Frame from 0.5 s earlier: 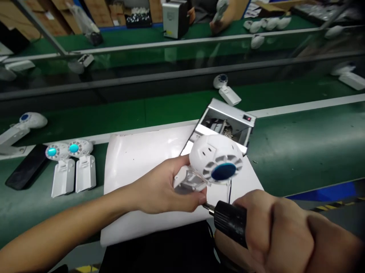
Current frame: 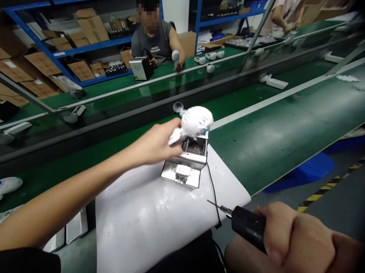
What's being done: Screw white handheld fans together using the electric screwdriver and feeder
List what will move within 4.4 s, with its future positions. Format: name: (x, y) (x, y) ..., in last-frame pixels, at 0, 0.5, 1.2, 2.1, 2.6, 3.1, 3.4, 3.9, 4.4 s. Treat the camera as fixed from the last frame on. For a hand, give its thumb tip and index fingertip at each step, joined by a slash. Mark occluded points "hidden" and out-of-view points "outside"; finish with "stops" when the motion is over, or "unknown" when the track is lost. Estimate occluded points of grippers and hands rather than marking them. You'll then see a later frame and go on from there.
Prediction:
black electric screwdriver: hidden (252, 132) (205, 126) (241, 138) (287, 148) (352, 170) (265, 135) (238, 136) (322, 162)
white handheld fan with blue center: (191, 126) (144, 184) (141, 190) stops
left hand: (181, 151)/(189, 139) (147, 169)/(147, 181) (183, 238)/(189, 211) (173, 221)/(184, 214) (182, 203)/(192, 201) (218, 150)/(207, 154) (186, 142)/(182, 147) (184, 142)/(183, 146) (219, 168)/(214, 157)

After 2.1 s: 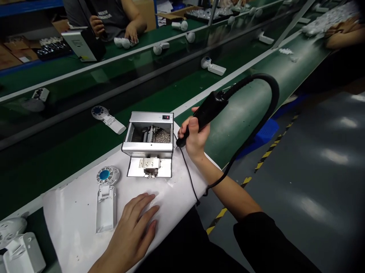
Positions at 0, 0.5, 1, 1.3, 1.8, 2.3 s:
black electric screwdriver: (202, 116) (242, 118) (298, 132) (224, 109) (200, 114) (272, 129)
left hand: (149, 219)/(160, 208) (148, 203)/(157, 199) (179, 134)/(171, 141) (148, 131)/(146, 138) (145, 132)/(146, 136) (185, 153)/(179, 143)
right hand: (192, 116)/(193, 112) (243, 116)/(228, 107) outside/(323, 74) (225, 100)/(218, 101) (191, 111)/(195, 109) (337, 125)/(291, 91)

